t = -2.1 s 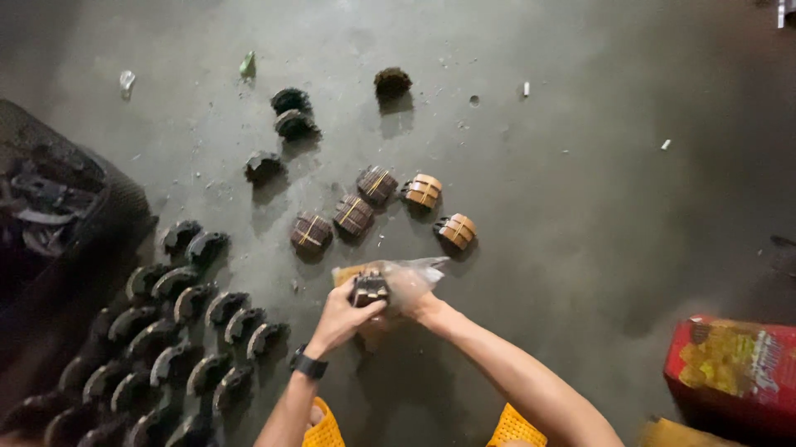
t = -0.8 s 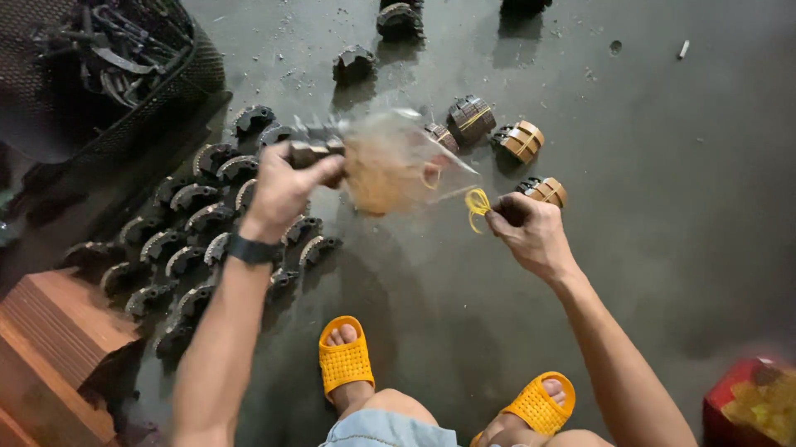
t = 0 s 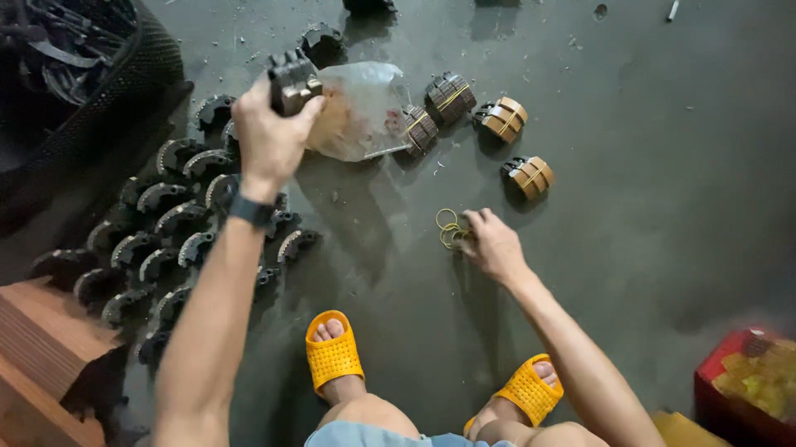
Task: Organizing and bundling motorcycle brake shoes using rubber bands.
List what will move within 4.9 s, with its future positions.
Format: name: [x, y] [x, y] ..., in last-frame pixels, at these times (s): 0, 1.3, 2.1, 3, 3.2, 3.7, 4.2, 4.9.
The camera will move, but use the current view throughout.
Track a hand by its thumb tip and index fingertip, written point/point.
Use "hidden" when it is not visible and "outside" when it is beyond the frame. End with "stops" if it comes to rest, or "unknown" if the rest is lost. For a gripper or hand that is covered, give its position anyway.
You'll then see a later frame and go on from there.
stack of dark brown brake shoes: [294, 82] [400, 195] [433, 184] [435, 188] [449, 197] [468, 249] [501, 275] [495, 68]
yellow rubber band: hidden hidden [462, 199] [471, 195] [455, 208] [467, 244] hidden hidden
left hand: [318, 98]/[308, 86] [419, 204]/[422, 195] [449, 200]/[459, 193] [447, 195]/[450, 189] [454, 210]/[462, 203] [468, 271]/[480, 255] [487, 293]/[502, 281] [396, 220]/[371, 175]
right hand: [465, 239]/[467, 217] [475, 148]/[478, 147] [492, 205]/[486, 186] [584, 186]/[528, 189] [509, 244]/[491, 214] [501, 252]/[498, 240] [471, 268]/[463, 248] [491, 95]/[514, 48]

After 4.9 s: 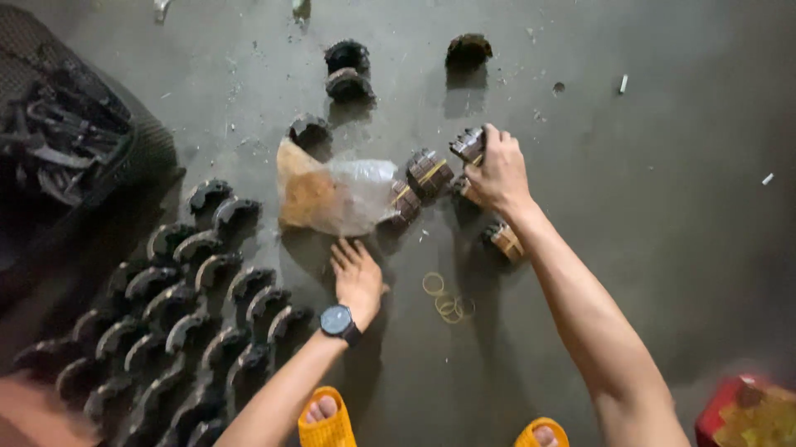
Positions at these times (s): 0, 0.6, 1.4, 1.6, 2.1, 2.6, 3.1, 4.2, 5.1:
stack of dark brown brake shoes: [468, 52] [459, 56] [446, 252] [422, 286] [380, 298] [387, 298] [382, 296] [472, 382] [395, 273]
yellow rubber band: hidden hidden hidden hidden hidden hidden hidden [435, 362] [424, 295]
left hand: [387, 286]/[360, 243] [382, 284]/[369, 261] [401, 278]/[368, 244] [395, 258]/[424, 263] [367, 275]/[403, 265] [399, 298]/[408, 278] [391, 293]/[399, 273] [465, 398]/[480, 372] [410, 276]/[413, 268]
right hand: [469, 169]/[486, 129] [468, 63]/[453, 40] [441, 253]/[435, 227] [420, 282]/[411, 255] [435, 303]/[426, 280] [469, 293]/[476, 286] [447, 275]/[452, 271] [423, 305]/[429, 296] [460, 281]/[441, 292]

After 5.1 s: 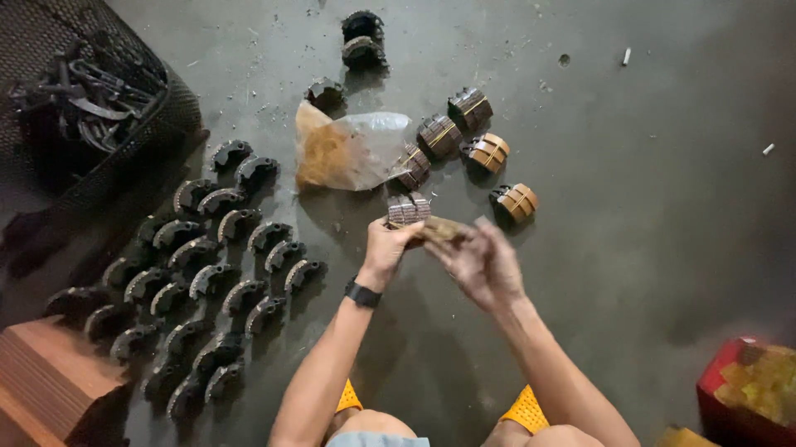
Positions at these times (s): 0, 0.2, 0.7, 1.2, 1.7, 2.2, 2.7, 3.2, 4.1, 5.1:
clear plastic bag of rubber bands: [348, 150] [348, 150] [348, 150] [348, 150] [348, 150] [348, 150] [328, 131] [472, 111] [544, 122] [544, 122]
stack of dark brown brake shoes: [408, 215] [412, 217] [436, 228] [498, 304] [458, 230] [552, 154] [537, 150] [537, 150] hidden hidden
stack of dark brown brake shoes: [325, 96] [325, 96] [325, 96] [325, 96] [325, 96] [325, 96] [325, 96] [325, 96] [335, 112] [439, 255]
yellow rubber band: [435, 230] [441, 226] [426, 240] [473, 292] [452, 238] [552, 158] [552, 146] hidden hidden hidden
left hand: [421, 224]/[424, 218] [420, 229]/[429, 225] [455, 246]/[453, 233] [488, 329]/[495, 327] [468, 248]/[466, 233] [422, 209]/[396, 167] [301, 120]/[287, 112] [416, 141]/[410, 94] [322, 107]/[322, 105] [433, 249]/[440, 246]
right hand: [469, 217]/[451, 228] [525, 215]/[486, 220] [459, 276]/[451, 247] [464, 275]/[463, 265] [482, 227]/[479, 213] [536, 165]/[556, 149] [500, 159]/[519, 133] [535, 100]/[529, 101] [583, 136]/[594, 115] [463, 279]/[438, 222]

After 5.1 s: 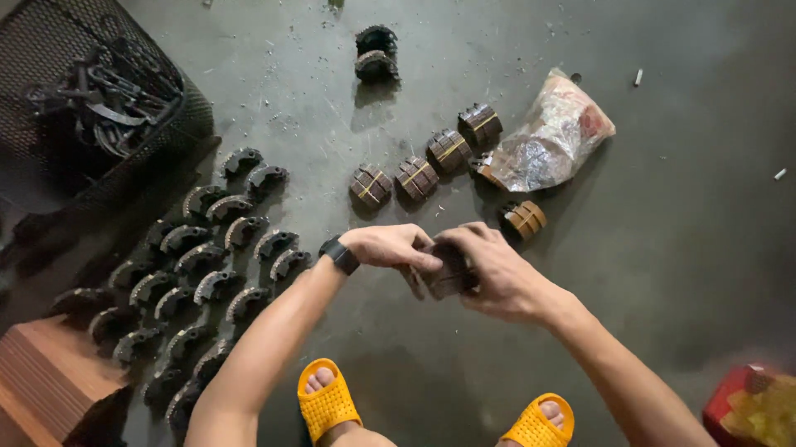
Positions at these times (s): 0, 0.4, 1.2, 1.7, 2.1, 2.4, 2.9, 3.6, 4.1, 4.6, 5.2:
stack of dark brown brake shoes: [443, 269] [422, 224] [405, 229] [408, 233] [418, 236] [437, 239] [416, 228] [483, 321] [480, 333] [429, 236] [449, 232]
bunch of yellow rubber bands: [461, 281] [461, 281] [461, 281] [460, 281] [456, 256] [445, 250] [451, 255] [478, 308] [470, 316] [456, 249] [461, 246]
left hand: [437, 263]/[444, 260] [421, 239]/[440, 231] [408, 231]/[420, 214] [411, 236]/[423, 218] [392, 215]/[429, 215] [431, 237]/[449, 236] [419, 246]/[433, 233] [465, 346]/[479, 348] [467, 353]/[480, 353] [440, 253]/[447, 237] [463, 255]/[468, 242]
right hand: [466, 295]/[443, 237] [476, 237]/[477, 198] [475, 276]/[485, 269] [466, 279]/[470, 269] [462, 258]/[468, 248] [454, 247]/[456, 231] [476, 268]/[475, 250] [488, 280]/[488, 269] [438, 288]/[444, 277] [506, 236]/[472, 241] [467, 307]/[451, 258]

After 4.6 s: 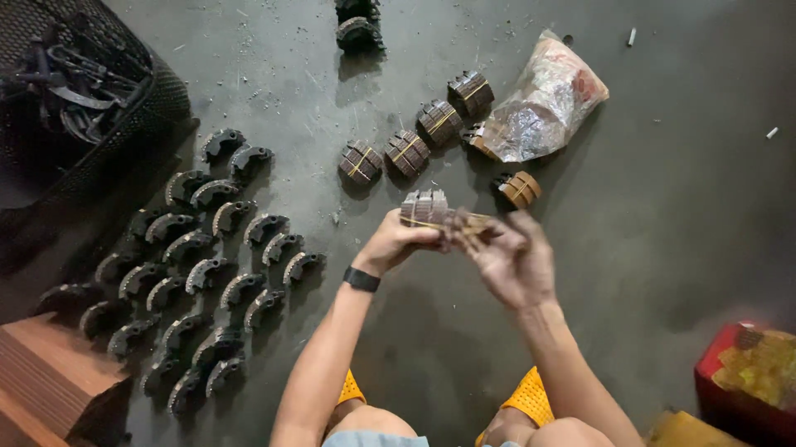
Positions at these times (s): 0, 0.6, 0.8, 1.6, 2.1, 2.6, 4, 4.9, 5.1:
clear plastic bag of rubber bands: [544, 104] [544, 104] [544, 104] [544, 104] [544, 104] [555, 93] [540, 104] stops
stack of dark brown brake shoes: [425, 215] [446, 210] [448, 217] [459, 236] [464, 245] stops
stack of dark brown brake shoes: [359, 35] [359, 35] [359, 35] [359, 35] [359, 35] [359, 35] [430, 182] [398, 238] [372, 230]
bunch of yellow rubber bands: [454, 226] [458, 223] [436, 234] [461, 247] [467, 250] stops
left hand: [438, 231]/[445, 214] [462, 232]/[466, 218] [463, 237]/[465, 228] [457, 245]/[470, 252] [423, 210]/[414, 202] [358, 60]/[335, 20] [414, 180]/[426, 155] [391, 255]/[411, 245] [374, 248]/[393, 228]
right hand: [506, 210]/[470, 217] [469, 284]/[451, 236] [470, 276]/[462, 244] [449, 254]/[458, 213] [509, 183]/[510, 163] [537, 113]/[539, 97] [423, 209]/[433, 153] [427, 244]/[408, 182] [429, 225]/[425, 210]

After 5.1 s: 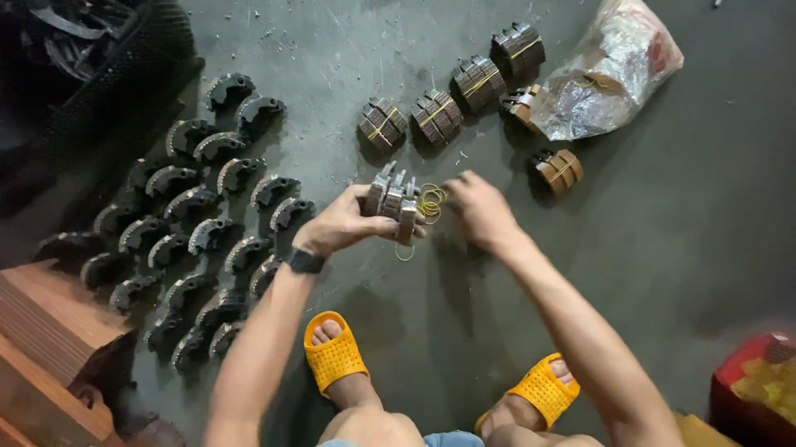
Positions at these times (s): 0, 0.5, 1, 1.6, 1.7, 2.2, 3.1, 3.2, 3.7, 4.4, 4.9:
stack of dark brown brake shoes: [393, 204] [392, 181] [412, 183] [436, 176] [436, 191] [447, 162] [482, 207] [488, 274] [470, 186] [474, 194] [484, 164]
yellow rubber band: hidden [454, 201] [481, 184] [477, 197] [475, 225] [466, 202] [470, 222] [480, 261] [469, 201] [478, 209] [489, 175]
left hand: [395, 225]/[416, 204] [366, 159]/[407, 165] [405, 178]/[425, 178] [445, 187]/[455, 181] [442, 211]/[446, 190] [467, 173]/[465, 169] [482, 225]/[485, 206] [480, 289]/[497, 275] [458, 183]/[476, 187] [462, 191]/[475, 196] [454, 178]/[459, 170]
right hand: [453, 201]/[450, 183] [467, 188]/[472, 186] [486, 176]/[499, 174] [507, 210]/[507, 185] [504, 230]/[502, 215] [498, 200]/[495, 214] [511, 234]/[511, 216] [518, 246]/[516, 229] [478, 210]/[496, 160] [471, 216]/[479, 191] [474, 184]/[504, 146]

